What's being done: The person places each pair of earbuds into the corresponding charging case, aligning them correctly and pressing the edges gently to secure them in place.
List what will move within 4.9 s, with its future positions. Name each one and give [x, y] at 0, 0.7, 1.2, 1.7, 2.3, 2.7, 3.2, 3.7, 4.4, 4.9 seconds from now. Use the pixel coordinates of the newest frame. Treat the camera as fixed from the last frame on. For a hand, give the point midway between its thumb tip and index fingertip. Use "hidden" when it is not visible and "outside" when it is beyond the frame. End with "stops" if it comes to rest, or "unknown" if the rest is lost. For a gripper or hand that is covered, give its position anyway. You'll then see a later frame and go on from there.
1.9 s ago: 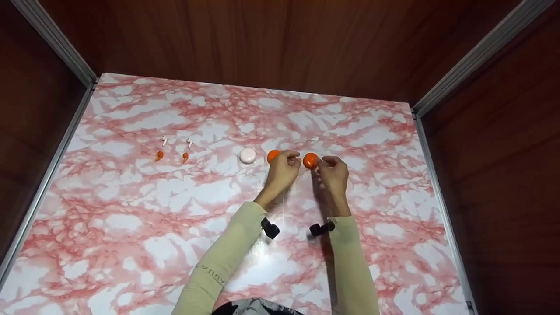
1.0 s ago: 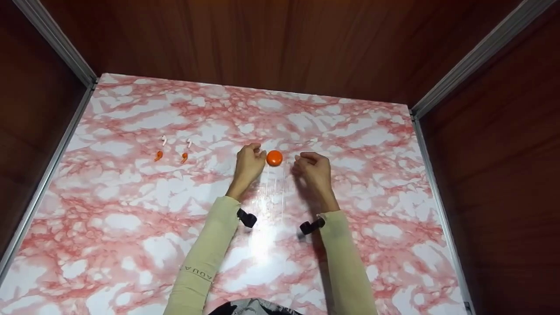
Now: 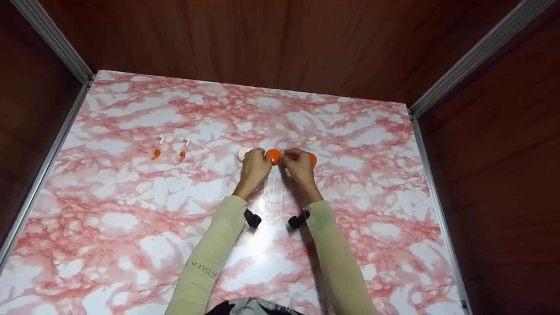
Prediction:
round orange charging case: [273, 157] [275, 157] [276, 157] [278, 158] [278, 163] [278, 168] [278, 170] stops
left hand: [272, 156] [275, 154] [275, 152] [278, 155] stops
right hand: [287, 152] [285, 152] [285, 153] [284, 156] [283, 162] [284, 165] [283, 168] [283, 168] [283, 171] [283, 174]

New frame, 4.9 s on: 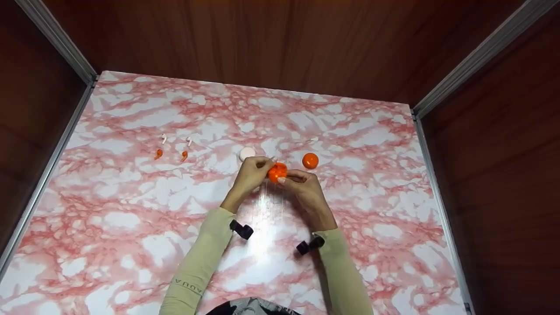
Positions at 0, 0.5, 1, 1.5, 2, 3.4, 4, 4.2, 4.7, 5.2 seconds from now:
left hand: [281, 159] [280, 159] [273, 157] [253, 147] [221, 143] [192, 153] [192, 152] [191, 151] [191, 151] [196, 152]

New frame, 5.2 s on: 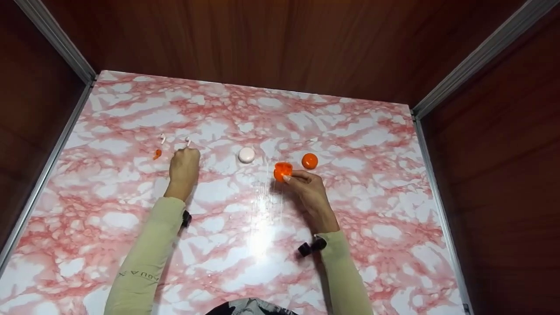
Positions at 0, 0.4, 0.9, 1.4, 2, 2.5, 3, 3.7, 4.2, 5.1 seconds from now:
orange earbud: hidden hidden hidden hidden [227, 151] [252, 154] [269, 158] [285, 163] [287, 164] [285, 169]
left hand: [195, 152] [194, 149] [191, 150] [196, 149] [232, 144] [254, 147] [272, 150] [288, 156] [290, 159] [289, 162]

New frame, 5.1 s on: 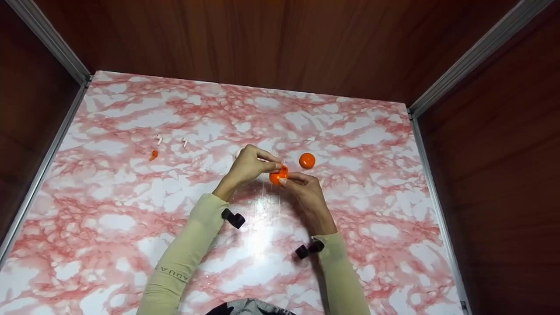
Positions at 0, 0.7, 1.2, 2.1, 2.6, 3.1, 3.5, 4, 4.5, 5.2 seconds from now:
left hand: [286, 162] [284, 163] [273, 154] [209, 135] [183, 139] [167, 143] [163, 144] [161, 148] stops

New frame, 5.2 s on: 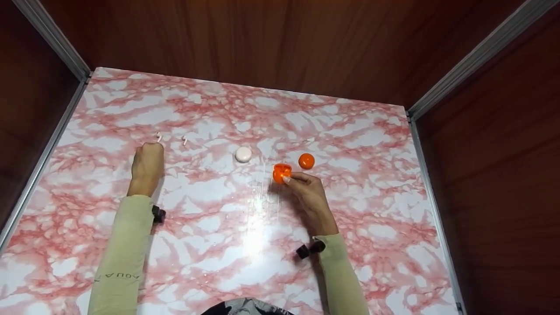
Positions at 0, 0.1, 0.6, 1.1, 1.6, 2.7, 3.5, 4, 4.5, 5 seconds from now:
orange earbud: hidden hidden hidden [215, 149] [250, 152] [277, 165] [279, 168] hidden hidden hidden
left hand: [160, 149] [160, 148] [186, 143] [221, 139] [251, 143] [279, 158] [282, 163] [282, 162] [277, 155] [281, 160]

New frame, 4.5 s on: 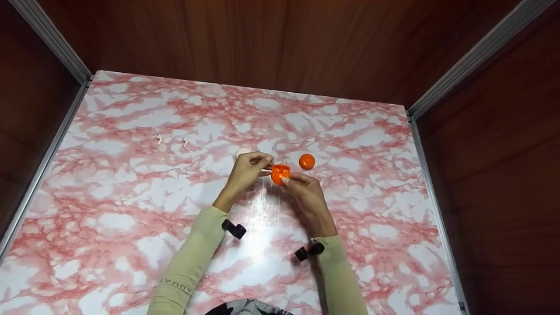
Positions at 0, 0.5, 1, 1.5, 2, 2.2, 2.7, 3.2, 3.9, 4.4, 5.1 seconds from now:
round orange charging case: [280, 174] [279, 175] [281, 175] [282, 175] [282, 176] [282, 176] [284, 172] [282, 165] [278, 158] stops
left hand: [277, 155] [281, 161] [286, 162] [287, 162] [287, 164] [286, 164] [286, 164] [283, 158] [280, 159] [280, 156] [276, 153]
right hand: [287, 175] [286, 175] [288, 174] [289, 173] [288, 174] [288, 174] [290, 171] [289, 164] [286, 155] [286, 155] [291, 156]

